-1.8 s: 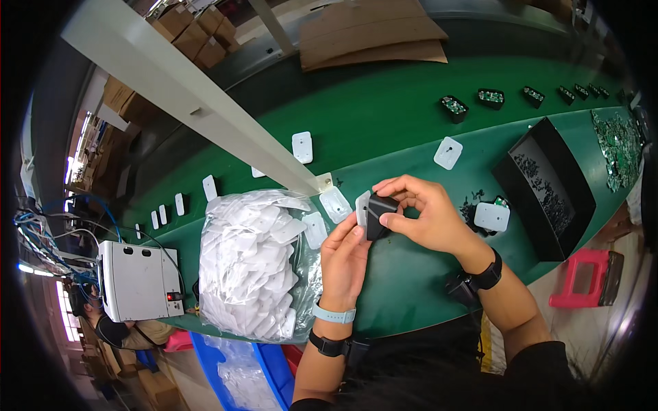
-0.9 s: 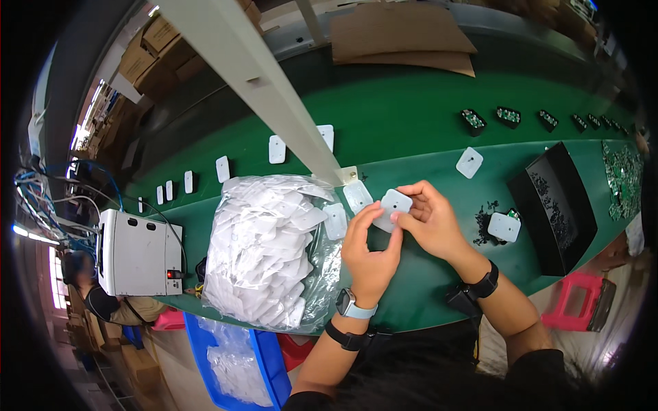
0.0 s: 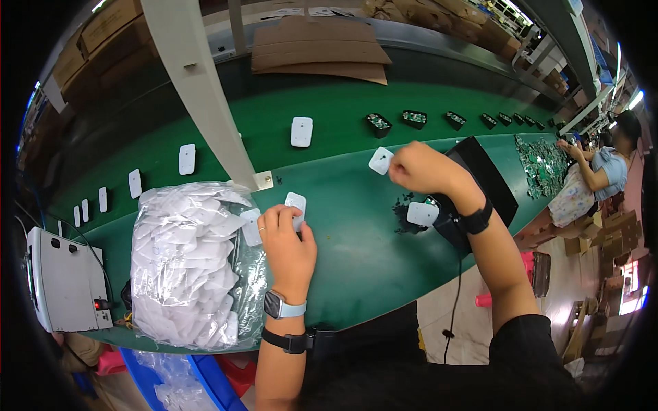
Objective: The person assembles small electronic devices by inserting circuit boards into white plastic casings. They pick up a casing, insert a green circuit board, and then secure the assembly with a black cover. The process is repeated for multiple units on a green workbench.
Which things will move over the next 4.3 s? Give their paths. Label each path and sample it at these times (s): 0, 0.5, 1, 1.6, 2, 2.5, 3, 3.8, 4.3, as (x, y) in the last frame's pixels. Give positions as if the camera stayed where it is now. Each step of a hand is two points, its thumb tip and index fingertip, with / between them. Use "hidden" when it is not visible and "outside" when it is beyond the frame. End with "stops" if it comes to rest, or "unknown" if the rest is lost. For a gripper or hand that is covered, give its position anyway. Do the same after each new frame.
white plastic cover: (295, 207) (295, 210) (296, 218) (308, 217) (305, 221) (307, 217) (307, 215) (307, 213) (308, 218)
left hand: (299, 226)/(297, 215) (290, 216)/(281, 200) (292, 211)/(278, 197) (309, 220)/(300, 199) (304, 222)/(302, 203) (310, 224)/(307, 203) (313, 222)/(306, 203) (313, 222)/(300, 204) (306, 222)/(303, 211)
right hand: (400, 173)/(404, 175) (409, 190)/(410, 189) (410, 191)/(410, 192) (330, 214)/(328, 209) (327, 218)/(328, 215) (329, 215)/(334, 209) (322, 216)/(330, 210) (319, 214)/(328, 209) (312, 221)/(313, 209)

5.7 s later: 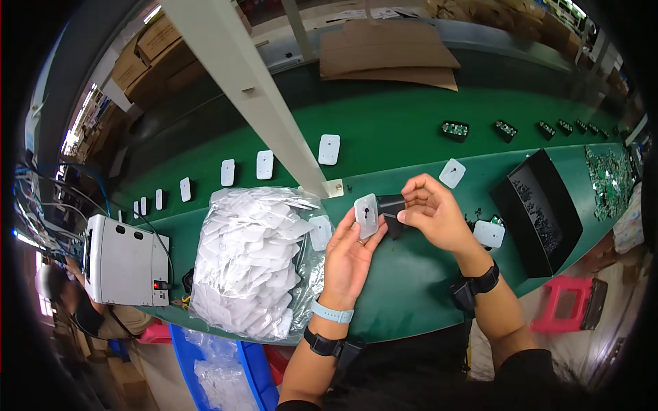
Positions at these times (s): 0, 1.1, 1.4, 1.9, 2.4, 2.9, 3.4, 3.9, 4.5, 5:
white plastic cover: (366, 215) (374, 213) (363, 181) (363, 147) stops
black casing with circuit board: (391, 210) (378, 209) (391, 170) hidden hidden hidden hidden hidden hidden hidden
white plastic cover: (320, 232) (320, 232) (320, 232) (320, 232) (331, 232) (343, 232) (341, 234) (353, 230) (364, 225) (368, 229)
black casing with circuit board: (454, 130) (454, 130) (454, 130) (454, 130) (436, 137) (408, 220) stops
left hand: (354, 222)/(360, 203) (377, 236)/(366, 223) (389, 224)/(363, 208) (373, 228)/(360, 217) (350, 237)/(346, 222) (361, 234)/(349, 219) (345, 237)/(336, 218) (359, 225)/(343, 204) (371, 235)/(354, 211) (375, 238)/(359, 210)
right hand: (399, 217)/(405, 194) (378, 240)/(378, 206) (394, 178)/(388, 158) (392, 127)/(388, 104) (445, 147)/(433, 128) (463, 194)/(450, 185) (484, 207)/(479, 207) (484, 198)/(483, 199) (390, 228)/(391, 223) (391, 231)/(396, 226)

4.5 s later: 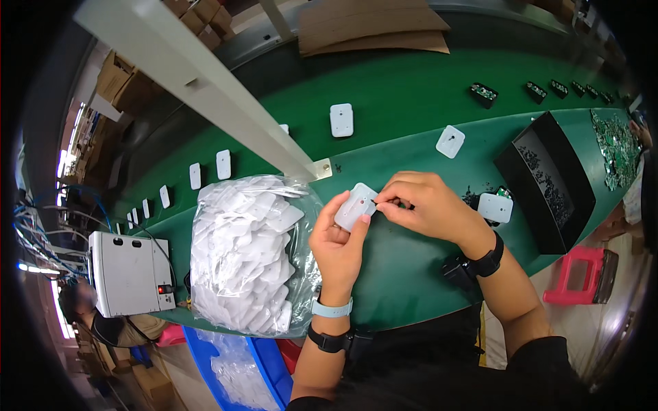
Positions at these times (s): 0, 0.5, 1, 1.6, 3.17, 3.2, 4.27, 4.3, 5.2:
white plastic cover: (356, 207) (362, 210) (364, 214) (368, 218) (345, 199) (346, 199) (366, 200) stops
black casing with circuit board: (403, 203) (403, 203) (403, 203) (403, 203) (387, 200) (384, 201) (380, 202) (380, 203) (378, 190)
small black button: (374, 202) (374, 205) (374, 211) (373, 218) (344, 196) (345, 195) hidden hidden hidden
left hand: (366, 216)/(345, 191) (370, 220)/(351, 189) (373, 223)/(357, 192) (366, 219)/(359, 211) (332, 208)/(338, 184) (334, 209)/(338, 183) (364, 222)/(362, 195) (364, 222)/(363, 195) (377, 208)/(367, 186)
right hand: (385, 208)/(386, 202) (386, 211)/(391, 205) (389, 222)/(390, 218) (382, 223)/(376, 199) (379, 209)/(378, 184) (378, 211)/(380, 185) (376, 222)/(373, 186) (376, 222)/(373, 186) (376, 200)/(368, 174)

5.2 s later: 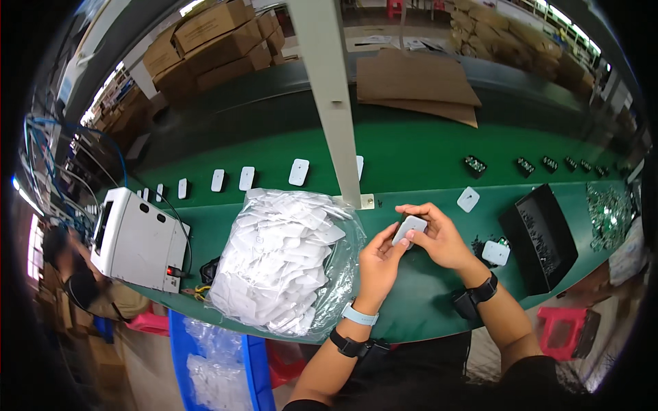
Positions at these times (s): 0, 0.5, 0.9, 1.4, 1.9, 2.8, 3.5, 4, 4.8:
white plastic cover: (409, 231) (406, 167) stops
black casing with circuit board: (411, 226) (420, 164) hidden hidden hidden hidden hidden hidden hidden
white plastic cover: hidden hidden hidden hidden (333, 225) (396, 240) (390, 244) (399, 239) (392, 246)
left hand: (407, 241)/(399, 223) (406, 240)/(402, 233) (382, 241)/(363, 222) (365, 243)/(334, 223) (353, 236)/(339, 230) (387, 247)/(393, 240) (394, 245)/(388, 228) (396, 247)/(392, 228) (395, 248)/(391, 234)
right hand: (408, 234)/(406, 212) (411, 167)/(408, 155) (424, 152)/(425, 135) (484, 227)/(482, 222) (472, 244)/(474, 242) (423, 230)/(417, 228) (417, 243)/(418, 239) (415, 244)/(419, 239) (408, 252)/(411, 243)

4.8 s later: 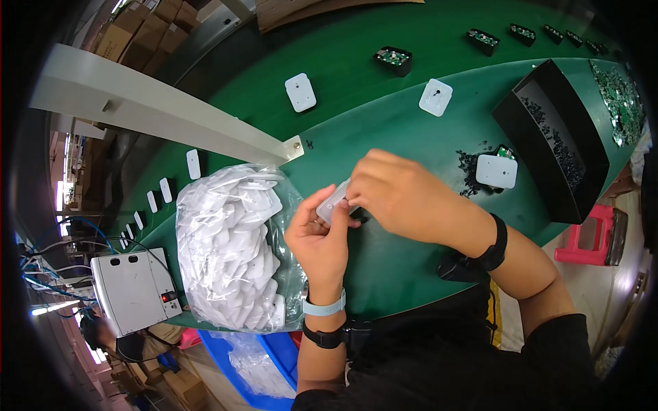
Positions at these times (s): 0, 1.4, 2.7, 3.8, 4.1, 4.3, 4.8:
white plastic cover: (335, 203) (326, 191) (345, 183) (315, 97) (322, 89) (307, 93) (307, 93)
black casing with circuit board: (393, 60) (358, 140) (365, 182) (344, 86) (352, 79) hidden hidden
left hand: (343, 202)/(333, 183) (317, 191)/(335, 180) (347, 209)/(343, 185) (356, 197)/(339, 185) (341, 195)/(295, 183) (329, 198)/(289, 189) (307, 202)/(279, 193)
right hand: (358, 205)/(357, 193) (381, 136)/(368, 114) (363, 190)/(356, 163) (341, 81)/(338, 69) (344, 73)/(344, 58) (362, 51)/(363, 38) (462, 148)/(463, 148)

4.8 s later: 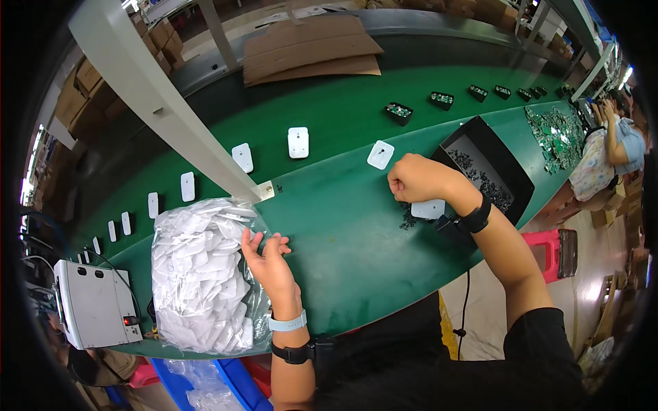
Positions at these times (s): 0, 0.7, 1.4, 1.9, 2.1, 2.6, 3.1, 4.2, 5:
white plastic cover: hidden hidden (236, 223) (302, 218) (313, 234) (324, 244) (325, 233) (311, 213) (311, 218)
left hand: (276, 235)/(249, 228) (278, 233)/(242, 221) (256, 241)/(246, 240) (289, 216)/(271, 196) (301, 221)/(307, 210) (322, 224)/(325, 221) (316, 220)/(323, 212) (319, 220)/(314, 203) (310, 221)/(309, 212)
right hand: (403, 193)/(404, 192) (358, 186)/(352, 187) (325, 209)/(320, 206) (334, 202)/(330, 197) (329, 208)/(328, 204) (329, 219)/(323, 211) (335, 208)/(335, 205) (326, 211)/(333, 205) (319, 220)/(320, 210)

